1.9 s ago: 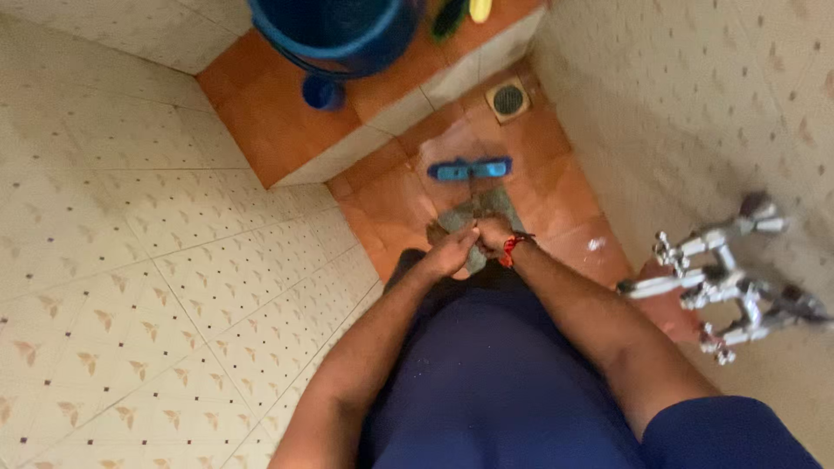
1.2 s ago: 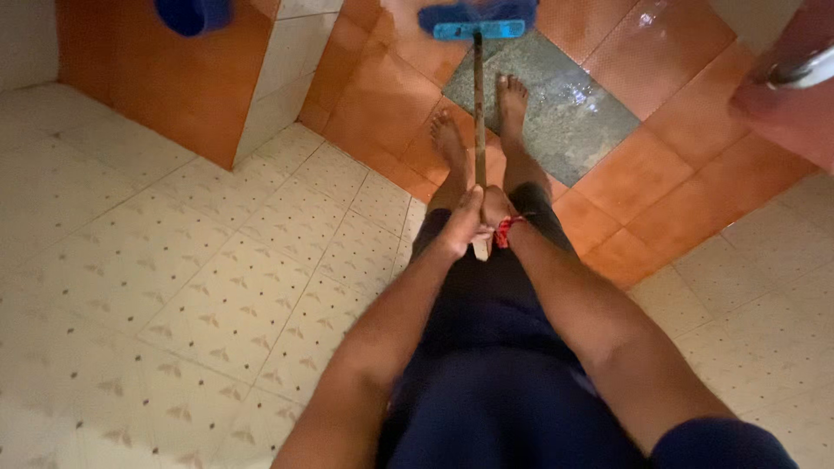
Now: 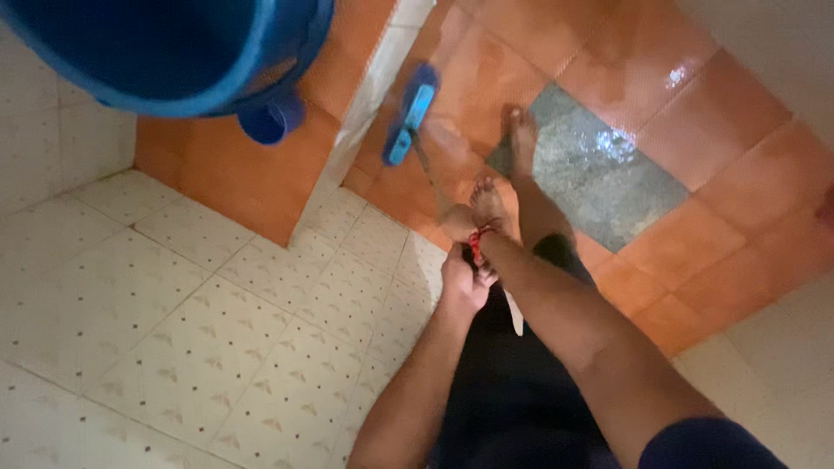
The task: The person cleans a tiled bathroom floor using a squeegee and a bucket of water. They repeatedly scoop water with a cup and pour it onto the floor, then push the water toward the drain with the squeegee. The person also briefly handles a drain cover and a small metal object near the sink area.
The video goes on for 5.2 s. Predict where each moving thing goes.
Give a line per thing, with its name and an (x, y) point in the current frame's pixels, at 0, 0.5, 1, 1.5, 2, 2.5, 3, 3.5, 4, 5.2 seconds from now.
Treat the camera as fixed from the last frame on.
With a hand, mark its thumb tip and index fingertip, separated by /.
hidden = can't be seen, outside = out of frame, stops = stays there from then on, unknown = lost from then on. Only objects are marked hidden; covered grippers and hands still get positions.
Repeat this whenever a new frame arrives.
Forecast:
blue long-handled floor brush: (412, 120) outside (409, 60) (456, 5) outside outside outside (657, 25) outside (622, 45)
left hand: (466, 237)/(472, 251) (557, 41)/(582, 49) (498, 171)/(504, 178) (601, 54)/(618, 49) (616, 40)/(621, 52) (572, 88)/(588, 101) (568, 107)/(551, 95) (533, 134)/(528, 140) (454, 67)/(460, 80) (514, 174)/(512, 172)
right hand: (475, 197)/(479, 199) (540, 33)/(545, 48) (494, 99)/(499, 110) (545, 68)/(558, 79) (555, 40)/(565, 47) (545, 88)/(542, 108) (551, 83)/(549, 98) (532, 108)/(538, 105) (462, 67)/(467, 62) (500, 128)/(511, 125)

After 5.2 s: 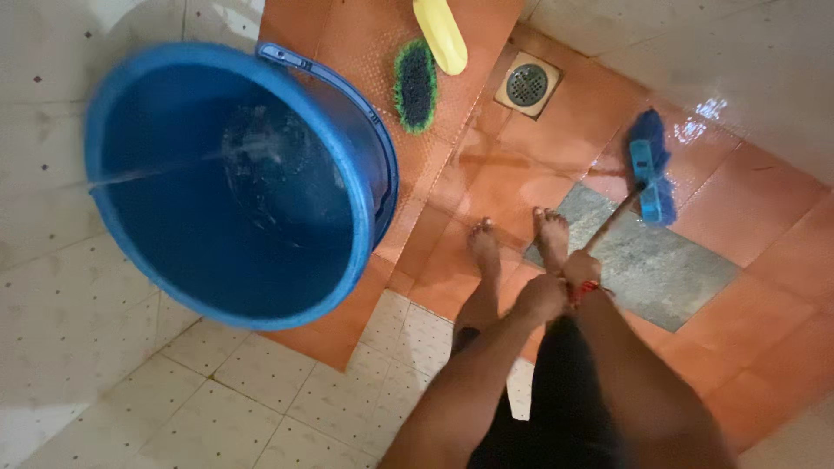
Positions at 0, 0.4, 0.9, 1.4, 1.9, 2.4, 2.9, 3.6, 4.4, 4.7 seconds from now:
blue long-handled floor brush: (649, 175) (540, 125) (571, 165) (587, 193) (576, 222) (513, 207) (576, 228) (571, 236) (703, 323) (735, 361)
left hand: (565, 295)/(562, 292) (501, 309)/(504, 308) (481, 308)/(483, 304) (567, 381)/(564, 377) (587, 379)/(593, 389) (481, 404)/(483, 403) unknown
right hand: (542, 248)/(552, 244) (493, 277)/(502, 273) (483, 282)/(493, 279) (541, 337)/(552, 334) (561, 342)/(570, 344) (601, 379)/(608, 407) (627, 397)/(628, 423) (645, 416)/(631, 436) outside outside

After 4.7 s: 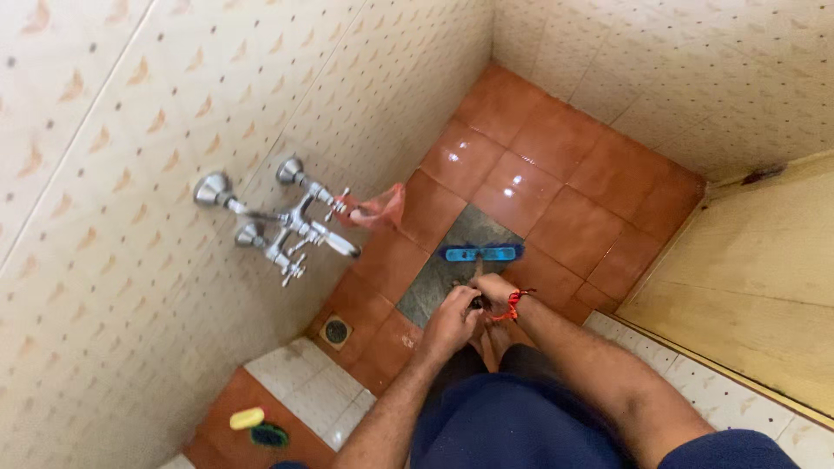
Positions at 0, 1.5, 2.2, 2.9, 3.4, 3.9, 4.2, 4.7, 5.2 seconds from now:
blue long-handled floor brush: (480, 254) (512, 143) (506, 111) stops
left hand: (478, 309)/(476, 290) (551, 39)/(545, 12) outside outside (512, 102)/(483, 106) (505, 275)/(479, 282) (484, 302)/(466, 309) (423, 358)/(415, 369) (435, 393)/(424, 414)
right hand: (469, 284)/(469, 291) (536, 71)/(535, 72) (528, 31)/(528, 34) (532, 2)/(530, 2) (539, 96)/(541, 104) (496, 182)/(491, 183) (457, 242)/(453, 242) (385, 311)/(386, 310) (390, 361)/(393, 356)

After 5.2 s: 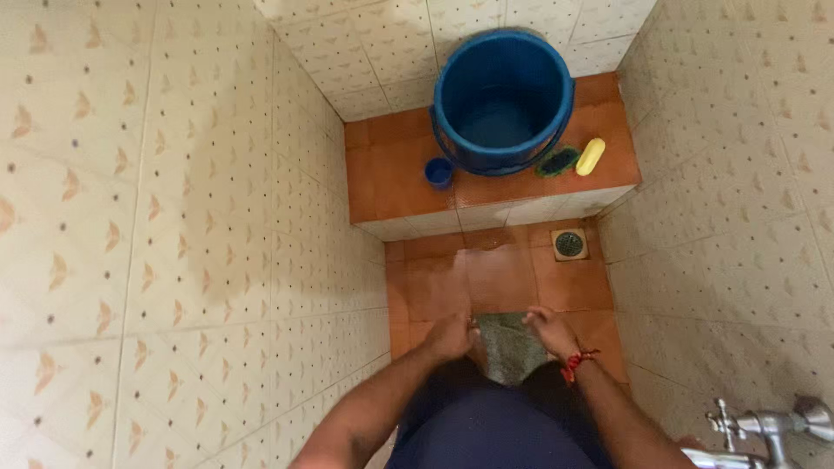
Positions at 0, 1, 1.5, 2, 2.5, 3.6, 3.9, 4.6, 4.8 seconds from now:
small blue plastic mug: (439, 173) (426, 296) (444, 358) (486, 311) (531, 155) (490, 98) (522, 69) (477, 186) (468, 179)
left hand: (476, 324)/(467, 297) (449, 332)/(431, 312) (455, 399)/(442, 385) (491, 367)/(484, 336) (532, 294)/(513, 265) (496, 130)/(470, 130) (499, 149)/(477, 147) (494, 171)/(471, 178) (494, 166)/(471, 175)
right hand: (524, 301)/(523, 298) (542, 432)/(534, 422) (518, 429)/(505, 397) (506, 341)/(500, 332) (538, 181)/(540, 173) (473, 87)/(473, 83) (506, 53)/(507, 50) (448, 158)/(460, 155) (445, 150)/(455, 146)

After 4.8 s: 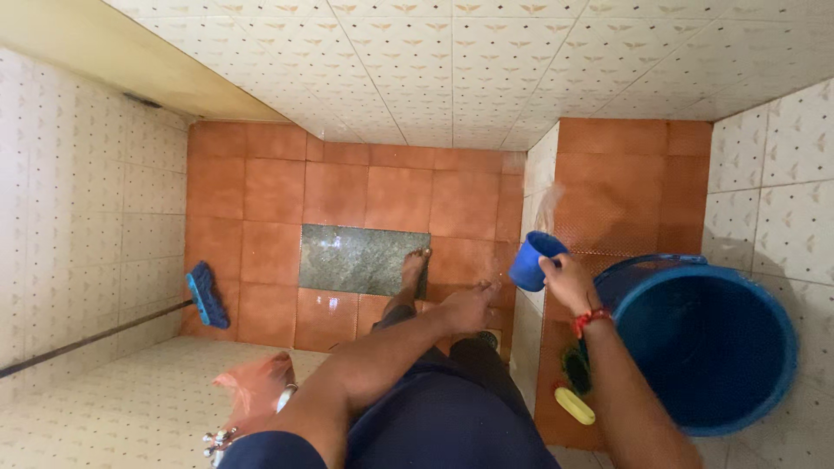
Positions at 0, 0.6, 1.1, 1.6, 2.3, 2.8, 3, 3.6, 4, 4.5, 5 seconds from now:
small blue plastic mug: (537, 262) (679, 352) (637, 327) (658, 326) (697, 323) (509, 203) (396, 171) (234, 107) (166, 100) (81, 154) (83, 131)
left hand: (493, 313)/(495, 281) (519, 333)/(531, 302) (538, 345)/(550, 310) (535, 329)/(545, 297) (505, 296)/(514, 261) (404, 220)/(398, 187) (344, 205)/(331, 175) (227, 156)/(210, 142) (163, 147)/(144, 138) (62, 183)/(44, 189) (43, 175)/(31, 184)
right hand: (542, 259)/(549, 269) (656, 367)/(664, 370) (624, 351)/(635, 340) (609, 320)/(618, 314) (680, 341)/(687, 345) (514, 229)/(522, 217) (410, 191)/(416, 181) (248, 112)/(255, 106) (156, 102)/(169, 91) (80, 151)/(95, 146) (72, 142)/(83, 133)

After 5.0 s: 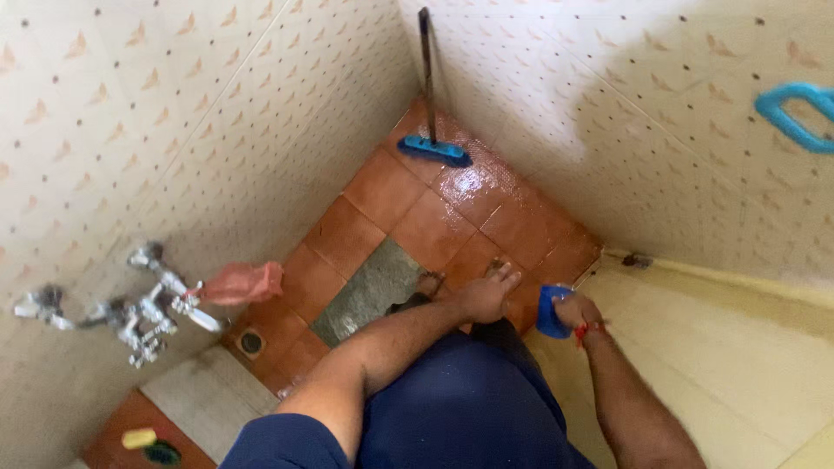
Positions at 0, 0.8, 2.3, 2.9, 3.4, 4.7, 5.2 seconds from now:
small blue plastic mug: (555, 311) (563, 266) (400, 315) (351, 404) outside outside outside
left hand: (505, 305)/(518, 271) (509, 280)/(509, 241) (396, 336)/(397, 329) (351, 422)/(344, 409) outside outside outside
right hand: (550, 298)/(561, 299) (564, 275)/(573, 274) (410, 304)/(393, 283) (337, 391)/(332, 389) (262, 458)/(257, 450) outside outside

